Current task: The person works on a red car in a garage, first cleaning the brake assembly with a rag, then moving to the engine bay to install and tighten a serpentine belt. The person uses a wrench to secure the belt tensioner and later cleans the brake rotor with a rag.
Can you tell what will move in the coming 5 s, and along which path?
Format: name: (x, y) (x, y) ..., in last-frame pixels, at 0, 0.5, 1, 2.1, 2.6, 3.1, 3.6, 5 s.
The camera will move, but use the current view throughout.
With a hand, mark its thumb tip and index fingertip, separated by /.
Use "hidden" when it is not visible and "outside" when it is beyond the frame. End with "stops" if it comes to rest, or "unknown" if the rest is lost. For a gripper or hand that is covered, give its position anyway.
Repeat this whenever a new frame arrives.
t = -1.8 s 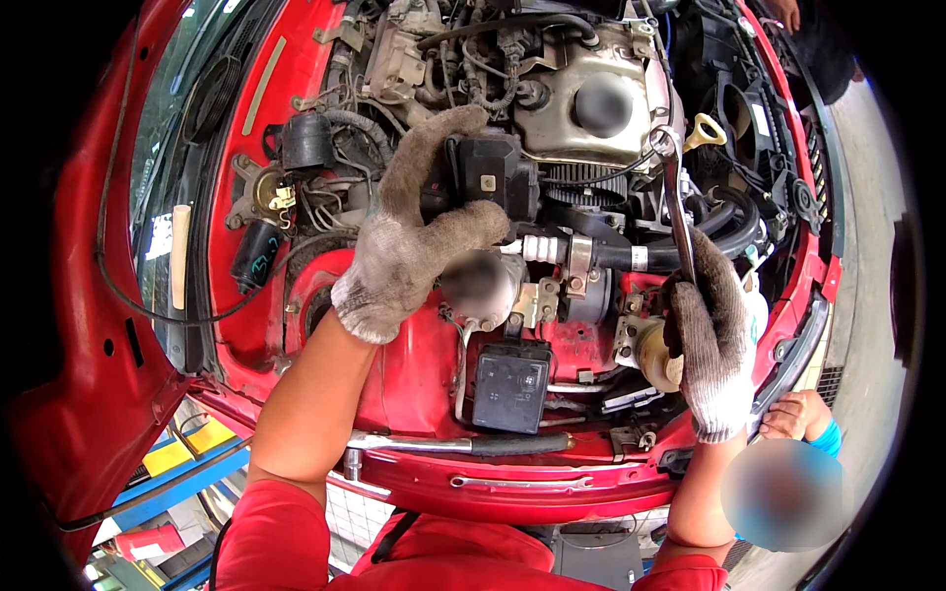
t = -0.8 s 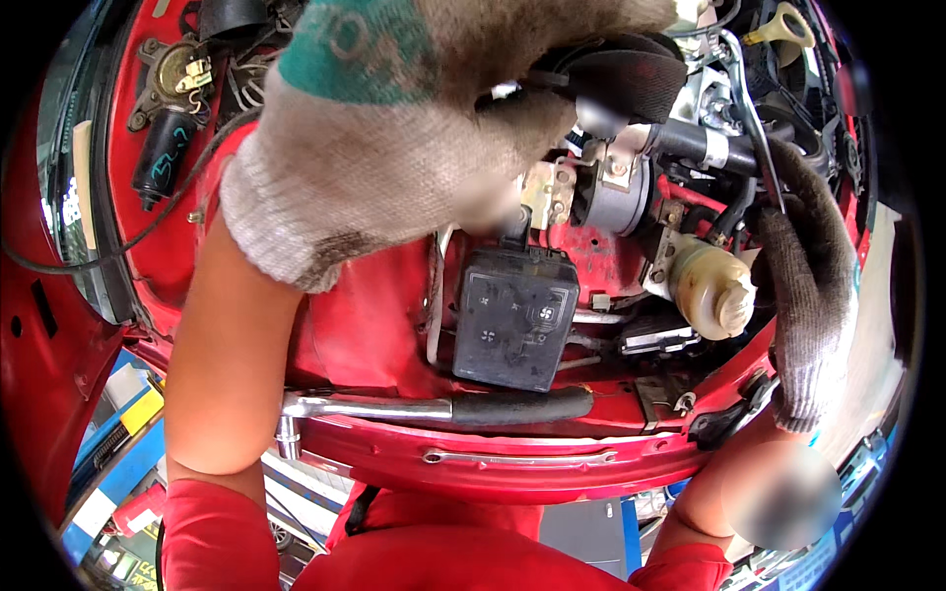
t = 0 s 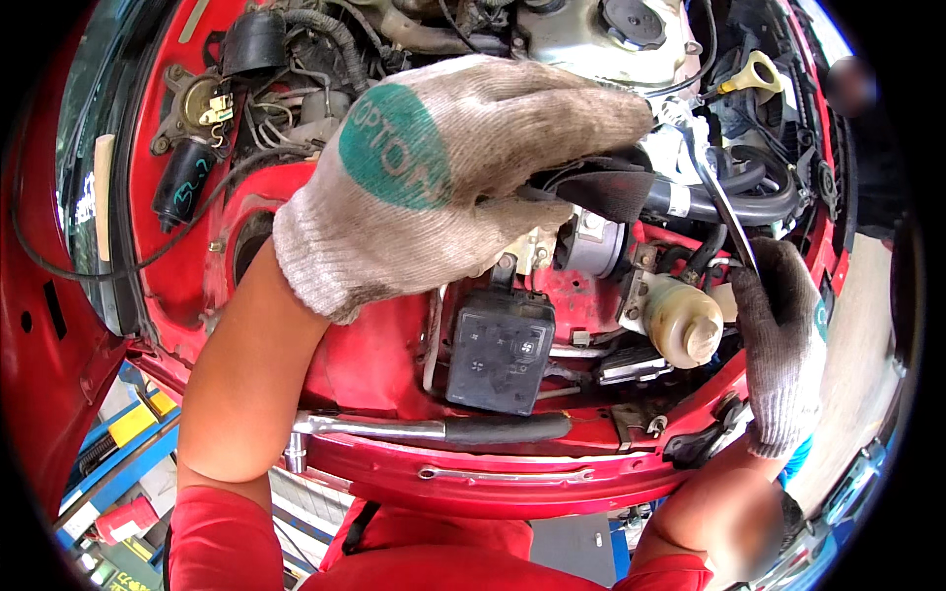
black handheld work light: (591, 186) (595, 181) (583, 168) (530, 78) (538, 76) (536, 75) (541, 70) (538, 83)
long offset ring wrench: (720, 199) (721, 198) (708, 159) (665, 139) (679, 143) (680, 137) (674, 137) (678, 144)
left hand: (548, 212)/(627, 117) (552, 240)/(617, 126) (552, 209)/(614, 101) (527, 127)/(517, 25) (534, 127)/(521, 23) (532, 121)/(521, 24) (533, 121)/(518, 20) (523, 128)/(521, 30)
right hand: (749, 273)/(748, 257) (762, 281)/(759, 248) (776, 189)/(762, 164) (718, 150)/(713, 144) (732, 159)/(719, 145) (729, 145)/(715, 140) (735, 151)/(710, 136) (718, 152)/(732, 165)

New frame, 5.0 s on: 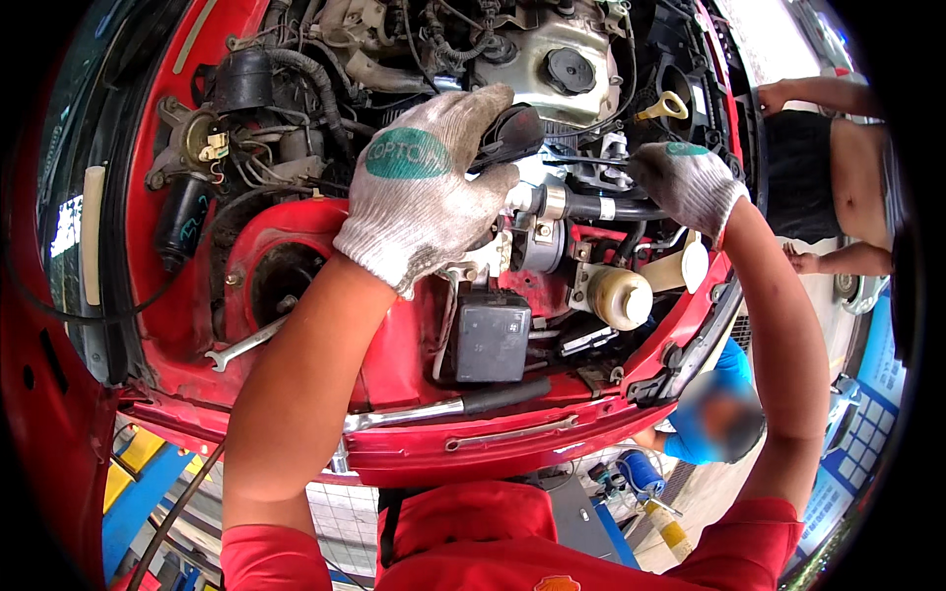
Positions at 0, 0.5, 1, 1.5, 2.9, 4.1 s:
black handheld work light: (510, 136) (511, 136) (516, 129) (517, 127) (630, 283) (602, 144)
long offset ring wrench: (603, 161) (600, 160) (595, 157) (602, 157) (707, 155) (725, 193)
left hand: (499, 169)/(498, 95) (505, 165)/(499, 89) (513, 166)/(500, 91) (518, 159)/(508, 97) (598, 305)/(631, 261) (590, 169)/(610, 112)
right hand: (636, 166)/(647, 172) (629, 160)/(634, 166) (623, 157)/(631, 163) (628, 164)/(634, 161) (729, 227)/(725, 202) (729, 223)/(728, 198)

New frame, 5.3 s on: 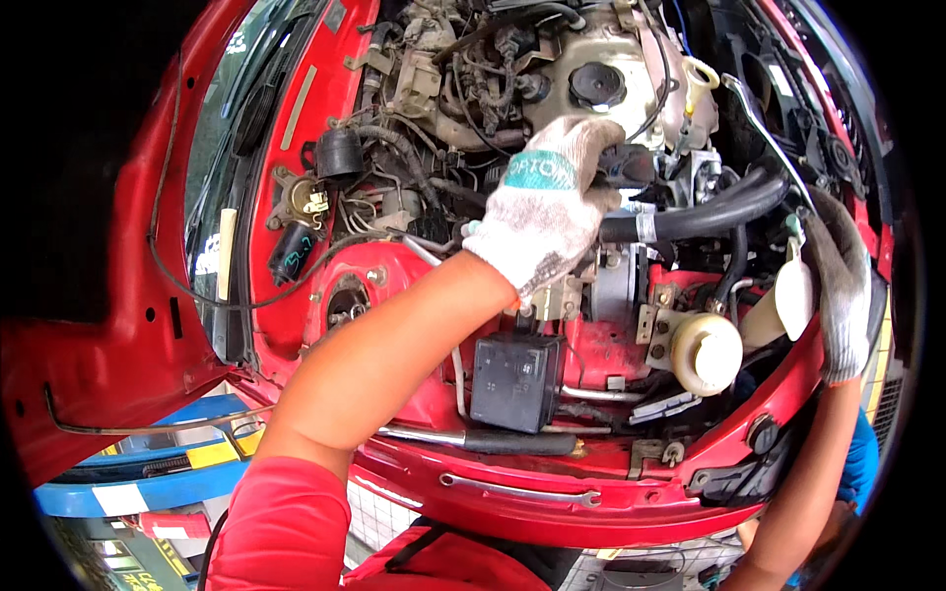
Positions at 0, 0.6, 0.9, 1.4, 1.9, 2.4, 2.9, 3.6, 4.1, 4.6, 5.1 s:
black handheld work light: (624, 167) (620, 186) (623, 193) (620, 205) (613, 201) (600, 205) hidden hidden hidden hidden hidden
long offset ring wrench: (774, 148) (764, 164) (766, 177) (758, 184) (674, 182) (657, 184) (654, 177) (664, 179) stops
left hand: (608, 195)/(612, 134) (600, 212)/(622, 152) (595, 214)/(627, 160) (578, 205)/(621, 176) (571, 208)/(611, 181) (569, 207)/(587, 183) (581, 205)/(587, 181) (580, 208)/(590, 183) (590, 207)/(595, 171) (576, 207)/(592, 183) (576, 208)/(590, 183)
right hand: (816, 220)/(810, 193) (811, 231)/(800, 207) (816, 249)/(812, 221) (816, 254)/(811, 236) (727, 203)/(726, 201) (710, 201)/(704, 193) (703, 194)/(701, 188) (698, 182)/(709, 182) stops

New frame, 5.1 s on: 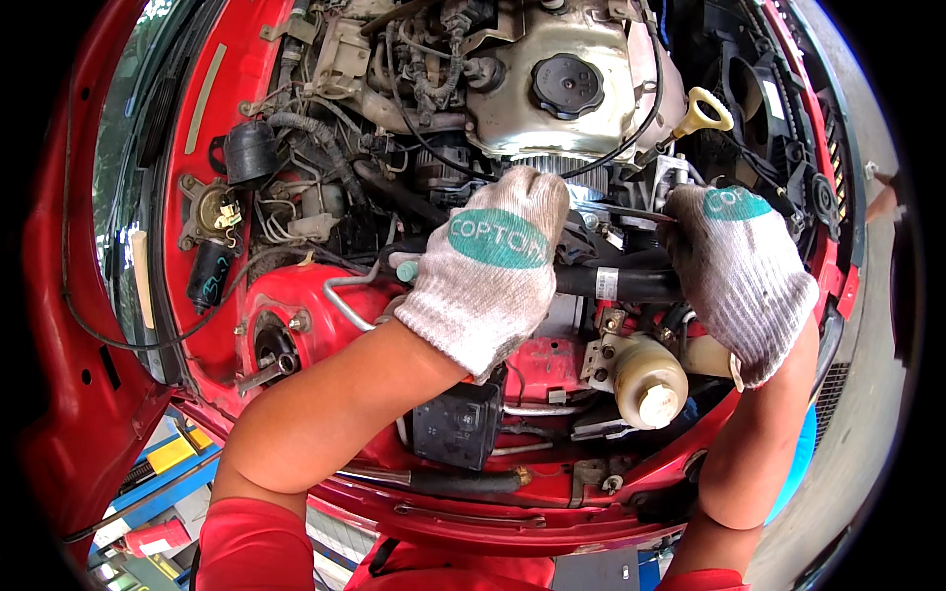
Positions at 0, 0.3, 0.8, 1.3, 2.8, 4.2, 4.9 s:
long offset ring wrench: (636, 213) (638, 213) (634, 211) (699, 160) (776, 260) (788, 151) (802, 166)
left hand: (525, 238)/(545, 209) (528, 236)/(544, 203) (540, 233)/(547, 199) (518, 225)/(529, 198) (498, 230)/(555, 183) (516, 257)/(572, 209) (506, 248)/(581, 186)
right hand: (679, 228)/(688, 223) (681, 229)/(685, 221) (684, 231)/(694, 226) (654, 216)/(652, 217) (791, 266)/(784, 233) (828, 241)/(824, 212) (809, 249)/(811, 215)

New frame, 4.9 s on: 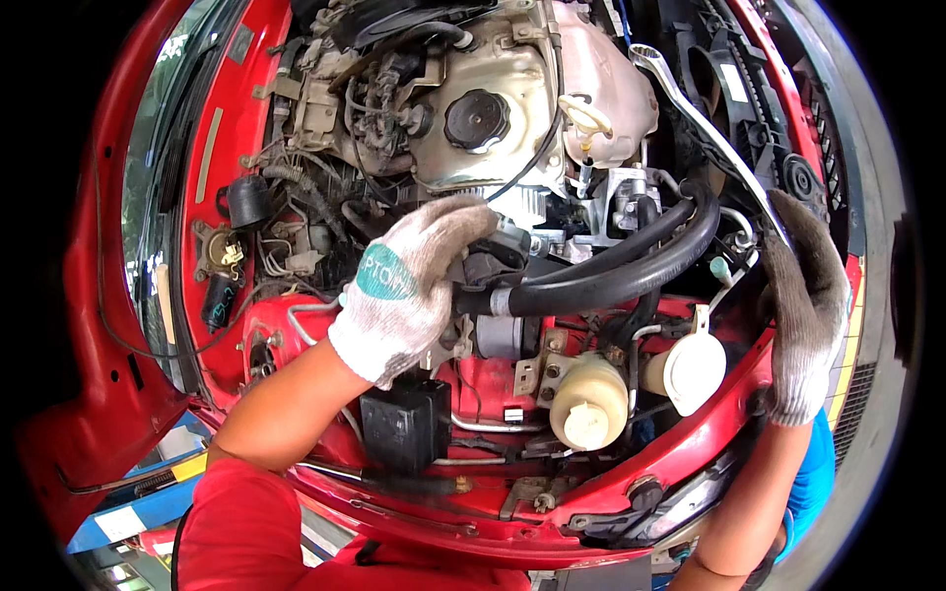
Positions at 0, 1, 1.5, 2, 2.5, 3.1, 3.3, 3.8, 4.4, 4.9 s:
black handheld work light: (485, 263) (329, 473) outside (472, 513) (494, 444) (550, 392) (557, 380) (565, 398) (489, 360) (513, 367)
long offset ring wrench: (721, 145) hidden outside (534, 520) (565, 483) (620, 435) (622, 422) (601, 443) stops
left hand: (420, 278)/(487, 216) (275, 479)/(287, 452) outside (469, 514)/(478, 506) (486, 446)/(497, 434) (538, 392)/(552, 388) (536, 391)/(543, 381) (533, 424)/(541, 426) (495, 367)/(483, 350) (511, 384)/(503, 348)
right hand: (773, 244)/(776, 204) (816, 507)/(857, 472) (579, 577)/(576, 571) (518, 528)/(511, 529) (552, 490)/(549, 492) (609, 447)/(612, 450) (612, 433)/(617, 434) (568, 375)/(574, 368) (532, 359)/(529, 336) (521, 368)/(524, 355)

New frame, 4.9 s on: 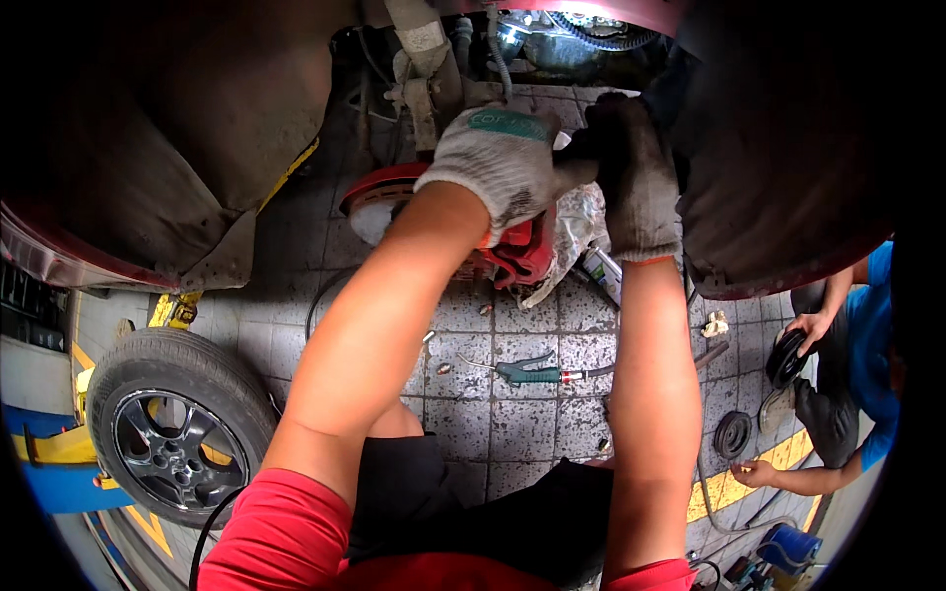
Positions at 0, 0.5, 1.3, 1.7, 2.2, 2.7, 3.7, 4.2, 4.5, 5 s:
black handheld work light: (584, 145) (596, 160) (585, 153) (541, 124) (550, 130) (541, 128) (552, 140) hidden hidden hidden
left hand: (592, 177)/(553, 115) (579, 194)/(534, 158) (573, 177)/(541, 145) (581, 187)/(565, 144) (558, 181)/(535, 140) (545, 184)/(501, 154) (560, 183)/(521, 154) (573, 169)/(560, 160) (573, 179)/(559, 164) (570, 184)/(560, 159)
right hand: (611, 123)/(604, 110) (615, 131)/(609, 104) (597, 135)/(605, 99) (552, 113)/(555, 94) (574, 128)/(572, 99) (576, 132)/(566, 99) (577, 152)/(584, 119) (597, 155)/(580, 135) (595, 154)/(582, 133) (593, 153)/(578, 125)

